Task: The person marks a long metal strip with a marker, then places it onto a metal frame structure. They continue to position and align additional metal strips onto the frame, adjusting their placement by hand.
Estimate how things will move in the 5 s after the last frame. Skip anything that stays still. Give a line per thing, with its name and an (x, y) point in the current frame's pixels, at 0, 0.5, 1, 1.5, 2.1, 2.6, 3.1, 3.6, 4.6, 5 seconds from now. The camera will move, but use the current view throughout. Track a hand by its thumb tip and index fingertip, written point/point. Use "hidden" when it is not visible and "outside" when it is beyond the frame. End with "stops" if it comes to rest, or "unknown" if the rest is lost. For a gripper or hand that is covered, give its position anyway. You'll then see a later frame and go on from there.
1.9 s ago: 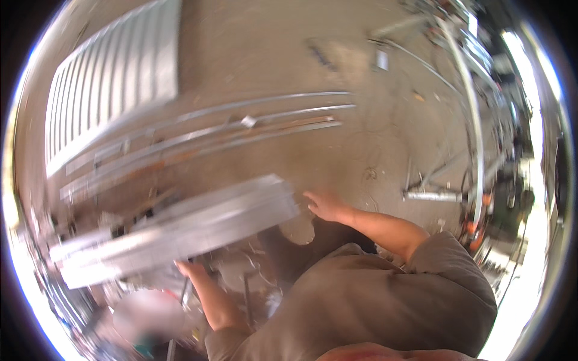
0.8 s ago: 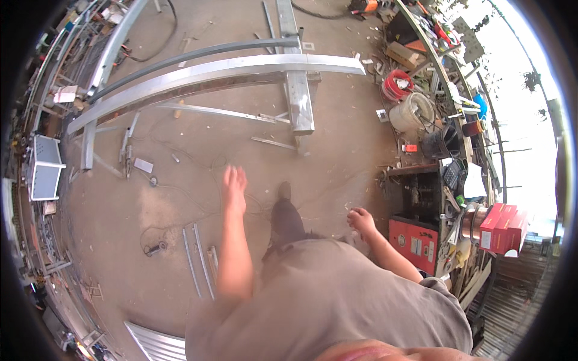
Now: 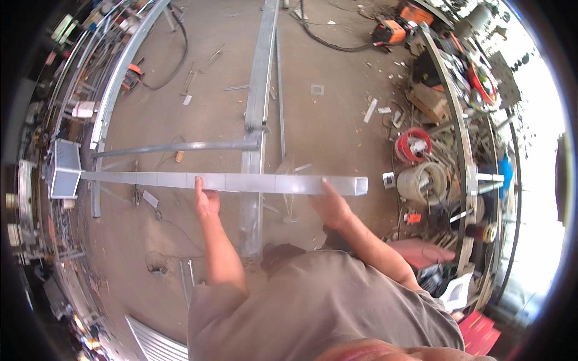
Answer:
long silver mitered metal tube: (212, 182) (221, 155) (248, 86) (290, 30) (270, 23) (277, 28) (271, 44) (272, 52) (245, 85) (264, 74)
left hand: (196, 176)/(201, 173) (175, 160)/(181, 135) (204, 61)/(205, 58) (241, 17)/(235, 28) (251, 26)/(253, 31) (264, 30)/(266, 34) (264, 27)/(275, 35) (265, 43)/(275, 54) (243, 94)/(232, 106) (260, 45)/(239, 49)
right hand: (324, 189)/(315, 188) (387, 86)/(376, 92) (393, 3)/(381, 5) outside outside outside outside (275, 3)/(264, 4) outside outside/(259, 1)

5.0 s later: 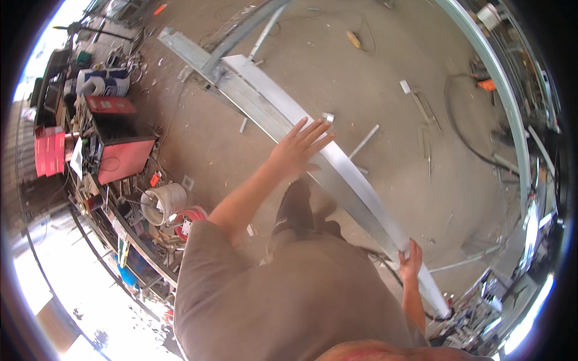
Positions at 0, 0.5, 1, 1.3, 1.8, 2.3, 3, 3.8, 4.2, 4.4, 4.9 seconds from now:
long silver mitered metal tube: (343, 164) (354, 202) (359, 214) (356, 213) (341, 199) (344, 199) (344, 199) (344, 199) (344, 199) (344, 199) (317, 169)
shorter silver mitered metal tube: hidden hidden hidden (536, 128) (536, 128) (445, 124) (411, 70) outside (288, 18) (269, 36) (263, 47)
left hand: (317, 164)/(328, 135) (295, 158)/(307, 138) (283, 156)/(299, 136) (282, 154)/(296, 135) (287, 159)/(298, 140) (366, 180)/(362, 159) (307, 188)/(301, 157) (233, 85)/(236, 76) (226, 75)/(225, 59) (224, 68)/(225, 50) (239, 69)/(240, 38)
right hand: (400, 255)/(411, 241) (390, 246)/(401, 234) (375, 247)/(386, 235) (377, 246)/(388, 235) (378, 251)/(392, 241) (416, 166)/(410, 160) (342, 121)/(342, 119) (258, 33)/(266, 42) (248, 29)/(257, 36) (246, 29)/(254, 39) (239, 114)/(251, 88)

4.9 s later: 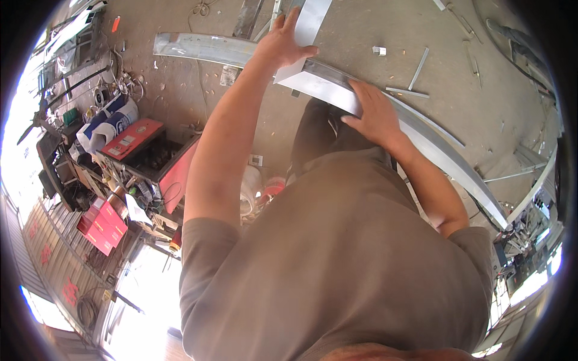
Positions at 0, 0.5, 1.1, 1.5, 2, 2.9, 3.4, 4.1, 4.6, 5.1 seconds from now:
long silver mitered metal tube: (406, 125) (405, 130) (404, 130) (402, 130) (412, 143) (409, 147) (435, 151) stops
shorter silver mitered metal tube: (315, 9) (313, 20) (309, 25) (310, 15) outside outside outside outside stops
left hand: (315, 53)/(289, 8) (313, 46)/(295, 4) (312, 50)/(295, 6) (312, 47)/(293, 8) (309, 48)/(289, 15) (306, 55)/(283, 26) (299, 49)/(279, 18) (381, 81)/(378, 51) (453, 190)/(470, 185) (407, 150)/(408, 138)
right hand: (348, 114)/(352, 81) (354, 114)/(355, 91) (355, 113)/(355, 88) (353, 113)/(353, 88) (349, 118)/(349, 92) (342, 119)/(345, 92) (336, 110)/(343, 88) (410, 196)/(414, 192) (395, 220)/(395, 216) (384, 207)/(384, 206)

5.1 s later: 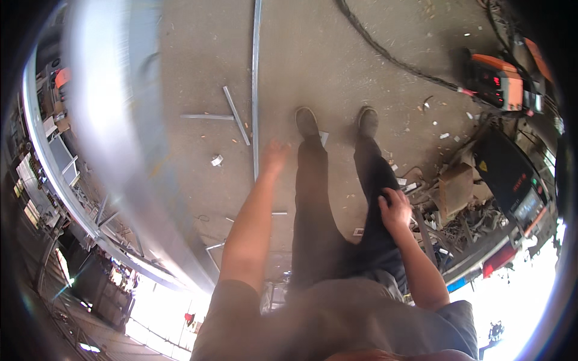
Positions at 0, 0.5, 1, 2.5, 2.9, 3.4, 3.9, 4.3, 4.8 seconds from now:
thin gray metal bar: (256, 113) (249, 106) (326, 141) (199, 172) (212, 148) (212, 130) (219, 134) (226, 129) outside
left hand: (288, 145)/(275, 139) (257, 111)/(247, 112) (322, 156)/(314, 140) (162, 269)/(159, 251) (185, 252)/(187, 245) (194, 247)/(191, 242) (191, 245)/(190, 242) (189, 245)/(193, 243) (149, 168)/(139, 165)
right hand: (382, 199)/(386, 192) (418, 165)/(419, 162) (407, 190)/(407, 175) (46, 114)/(44, 114) (112, 131)/(109, 118) (139, 152)/(135, 142) (137, 135)/(145, 128) (143, 120)/(153, 113) unknown

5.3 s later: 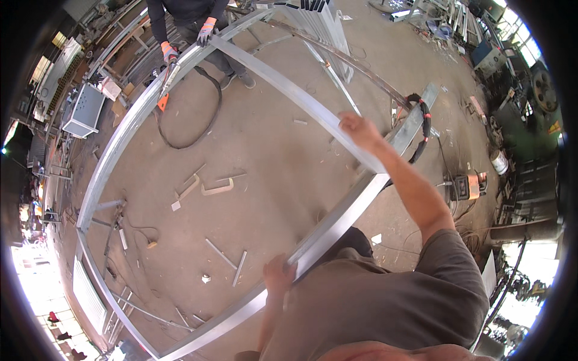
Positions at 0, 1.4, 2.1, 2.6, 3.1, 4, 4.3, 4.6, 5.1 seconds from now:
wide flat silver metal slat: hidden (374, 27) (456, 60) (511, 172) (486, 219) (277, 139) (261, 127) (263, 123) (266, 120)
wide flat silver metal slat: hidden (376, 35) (461, 73) (488, 154) (454, 183) (208, 266) (205, 262) (207, 259) (217, 261)
left hand: (295, 266)/(283, 256) (337, 134)/(328, 127) (428, 54)/(447, 72) (498, 150)/(496, 150) (467, 251)/(453, 211) (274, 265)/(267, 260) (265, 261)/(260, 258) stops
right hand: (342, 126)/(340, 117) (388, 13)/(395, 7) unknown

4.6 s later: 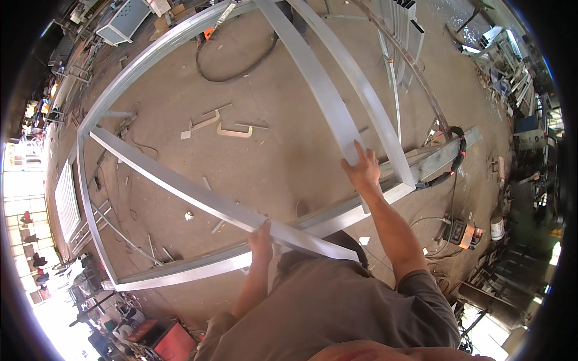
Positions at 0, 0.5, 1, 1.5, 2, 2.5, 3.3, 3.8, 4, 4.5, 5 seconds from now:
wide flat silver metal slat: (323, 86) (325, 85) (329, 86) (352, 139) (352, 143) (354, 138) (325, 76) stops
wide flat silver metal slat: (208, 200) (217, 206) (224, 216) (248, 227) (252, 227) (249, 226) (190, 258) (142, 260) (128, 248) (109, 216) (103, 217)
left hand: (267, 221)/(262, 216) (268, 223)/(260, 218) (267, 230)/(257, 222) (262, 229)/(256, 221) (265, 228)/(257, 220) (265, 230)/(258, 220) (233, 279)/(220, 259) (194, 307)/(186, 296) (205, 315)/(203, 308) (166, 308)/(168, 304) (130, 289)/(130, 283)
right hand: (344, 163)/(356, 141) (346, 160)/(358, 139) (347, 153)/(358, 132) (357, 143)/(361, 130) (358, 149)/(360, 139) (362, 150)/(364, 141) (314, 266)/(311, 252) (204, 285)/(214, 280) (172, 269)/(182, 267) (132, 241)/(142, 235) (122, 245)/(133, 239)

